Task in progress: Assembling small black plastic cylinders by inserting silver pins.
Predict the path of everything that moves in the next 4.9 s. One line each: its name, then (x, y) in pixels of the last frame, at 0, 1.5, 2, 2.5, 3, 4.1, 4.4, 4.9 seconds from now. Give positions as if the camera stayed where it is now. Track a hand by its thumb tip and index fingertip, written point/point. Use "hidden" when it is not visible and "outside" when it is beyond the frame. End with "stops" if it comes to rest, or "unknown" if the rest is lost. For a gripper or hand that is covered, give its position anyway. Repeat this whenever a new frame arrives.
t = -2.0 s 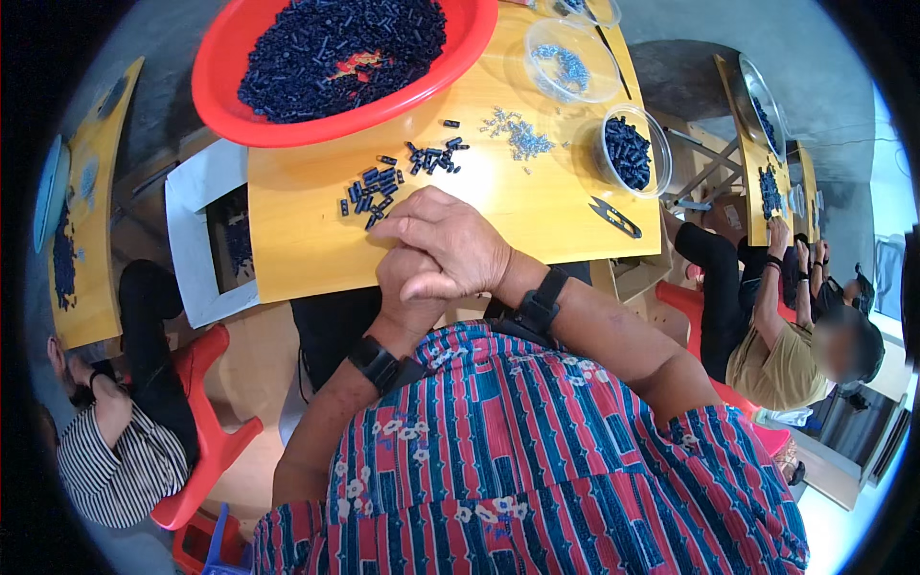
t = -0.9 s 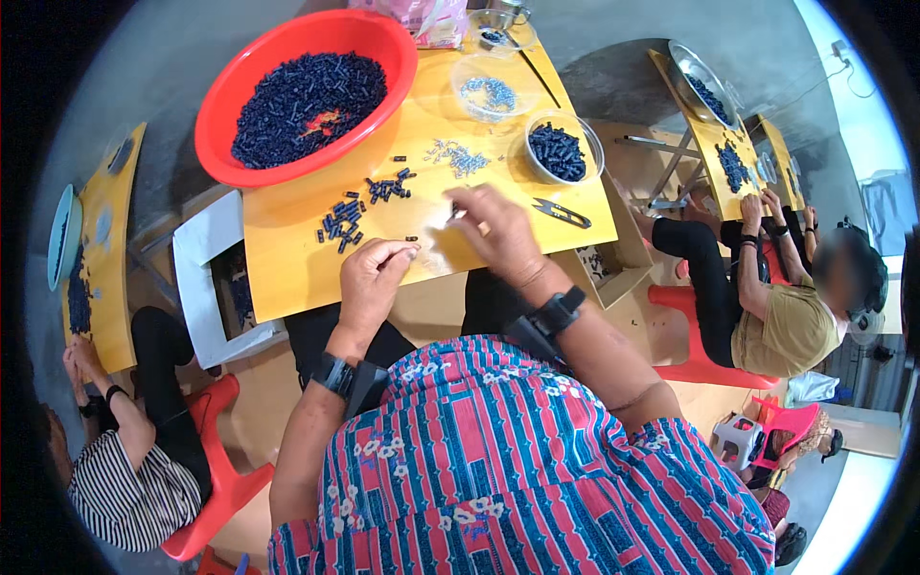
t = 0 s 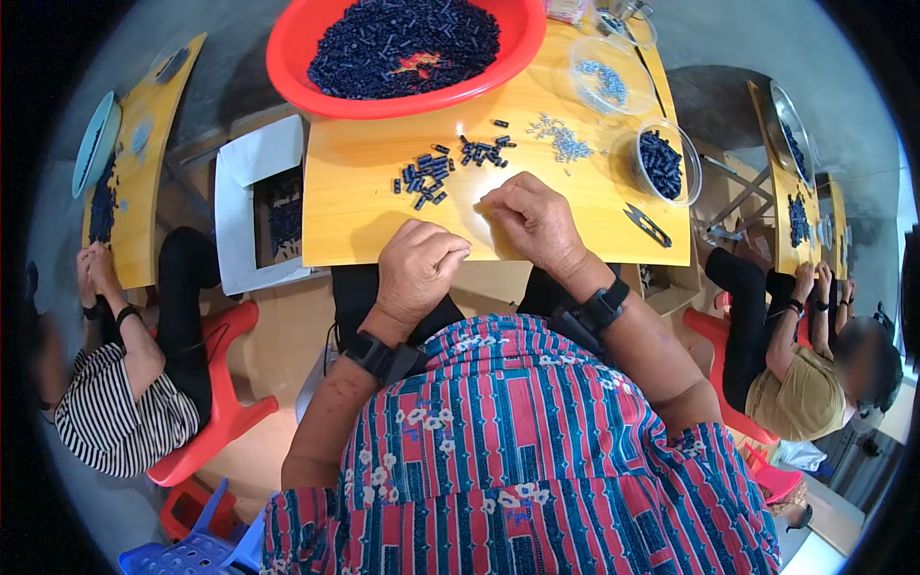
black plastic cylinder: hidden (512, 203) (500, 217) (483, 239) (463, 231) (503, 215) stops
left hand: (460, 252)/(460, 249) (481, 227)/(480, 220) (488, 231)/(484, 221) (479, 247)/(474, 241) (464, 239)/(457, 237) (497, 222)/(491, 218) stops
right hand: (496, 211)/(490, 204) (518, 205)/(512, 198) (511, 220)/(513, 208) (492, 242)/(491, 222) (480, 220)/(475, 210) (577, 183)/(576, 181) (571, 195)/(575, 196) (518, 209)/(510, 206)

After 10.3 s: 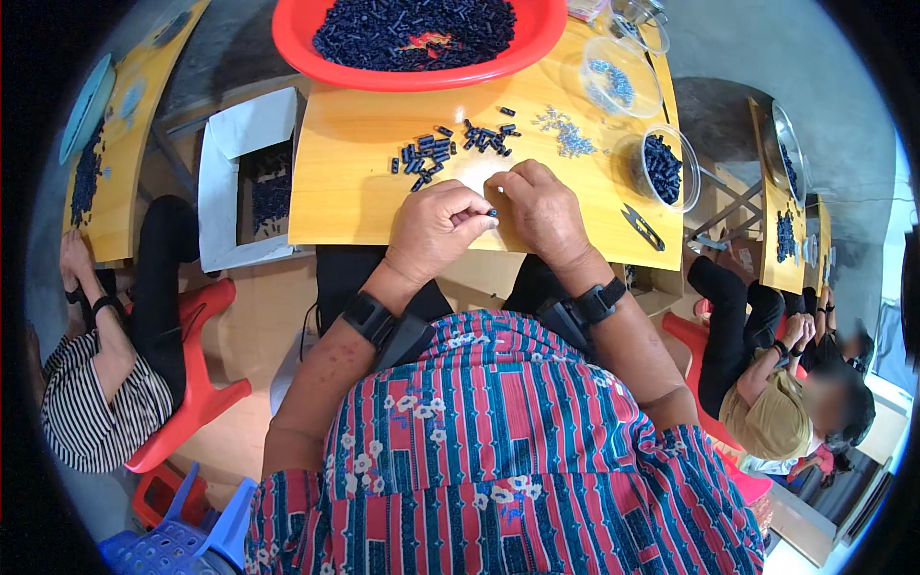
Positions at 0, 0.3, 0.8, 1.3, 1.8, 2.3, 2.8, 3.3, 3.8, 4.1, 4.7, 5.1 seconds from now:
small black plastic insert: (500, 188) (504, 193) (511, 201) (514, 197) (508, 207) (503, 211) (501, 214) (499, 206) (497, 198) (496, 201) hidden hidden
right hand: (505, 200)/(495, 184) (518, 190)/(511, 175) (515, 190)/(507, 190) (518, 181)/(505, 182) (514, 195)/(507, 200) (504, 203)/(498, 203) (504, 201)/(500, 207) (500, 208)/(499, 208) (509, 196)/(494, 188) (504, 200)/(494, 192) (499, 209)/(497, 207) (500, 216)/(505, 212)

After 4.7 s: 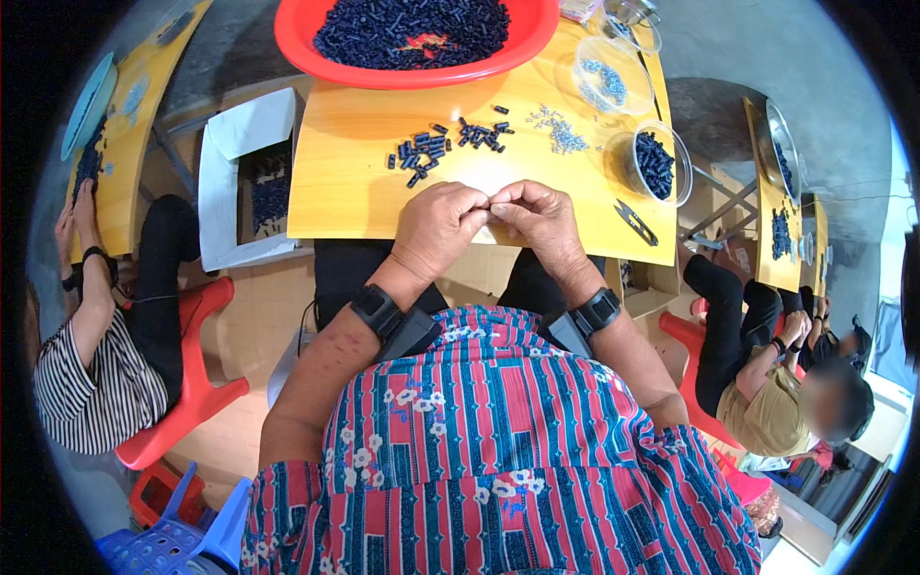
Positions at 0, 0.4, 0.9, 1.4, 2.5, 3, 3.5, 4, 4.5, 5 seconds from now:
left hand: (482, 215)/(479, 207) (488, 224)/(486, 217) (490, 227)/(487, 205) (487, 240)/(487, 218) (488, 232)/(483, 218) (480, 245)/(477, 226) (490, 259)/(485, 237) (488, 264)/(485, 243) (483, 236)/(480, 223) (488, 216)/(484, 208)
right hand: (496, 206)/(494, 204) (496, 213)/(502, 209) (428, 227)/(431, 168) (428, 246)/(432, 176) (451, 199)/(447, 188) (431, 232)/(431, 203) (432, 235)/(433, 206) (431, 253)/(434, 209) (440, 228)/(435, 198) (514, 214)/(508, 198)

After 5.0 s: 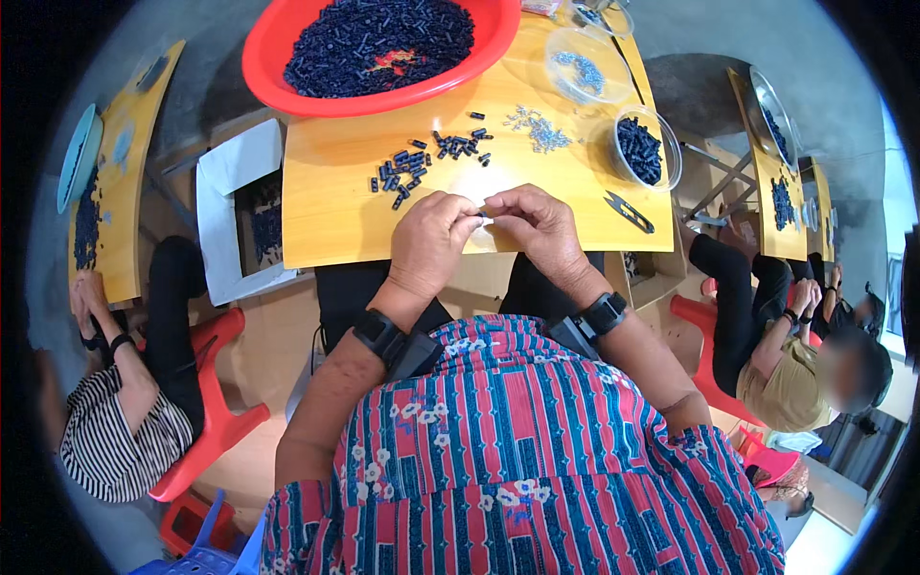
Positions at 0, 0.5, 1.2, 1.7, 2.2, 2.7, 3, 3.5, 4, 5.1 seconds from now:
left hand: (473, 221)/(469, 214) (477, 220)/(472, 213) (484, 227)/(483, 218) (482, 226)/(481, 215) (482, 226)/(480, 216) (479, 229)/(478, 219) (481, 231)/(479, 223) (479, 237)/(476, 230) (480, 237)/(472, 215) (483, 253)/(478, 242)
right hand: (499, 216)/(491, 201) (491, 217)/(487, 211) (493, 220)/(494, 216) (489, 217)/(492, 209) (489, 216)/(492, 210) (481, 220)/(482, 202) (485, 220)/(487, 211) (480, 232)/(481, 217) (424, 230)/(424, 201) (437, 272)/(424, 219)

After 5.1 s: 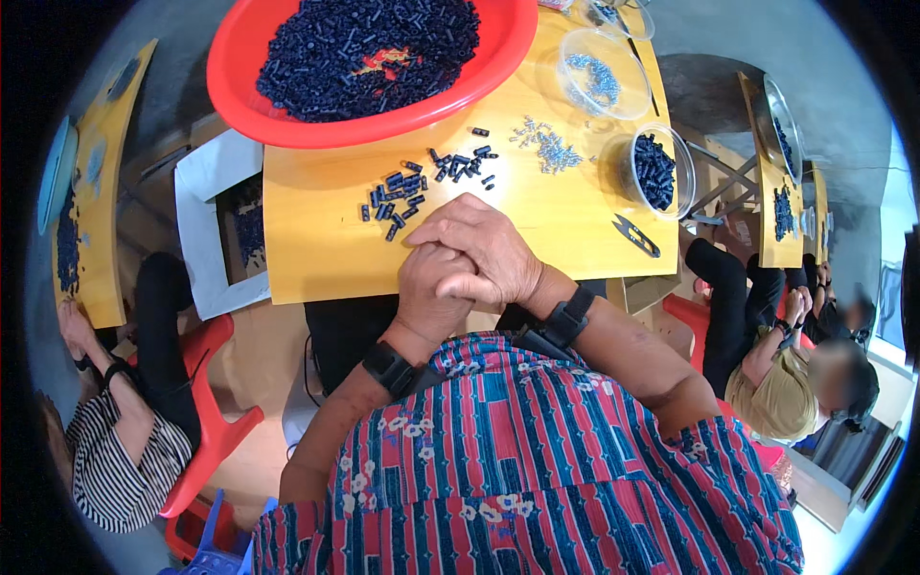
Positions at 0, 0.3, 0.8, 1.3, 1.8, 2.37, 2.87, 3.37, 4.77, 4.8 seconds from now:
left hand: (482, 270)/(476, 259) (480, 261)/(476, 249) (484, 270)/(481, 252) (484, 275)/(479, 261) (498, 260)/(491, 252) (493, 256)/(484, 250) (488, 266)/(489, 257) (493, 272)/(487, 272) stops
right hand: (436, 305)/(419, 240) (429, 286)/(423, 237) (430, 308)/(415, 245) (436, 313)/(419, 245) (529, 214)/(515, 205) (496, 245)/(500, 246) (495, 262)/(512, 263) (500, 269)/(516, 269) stops

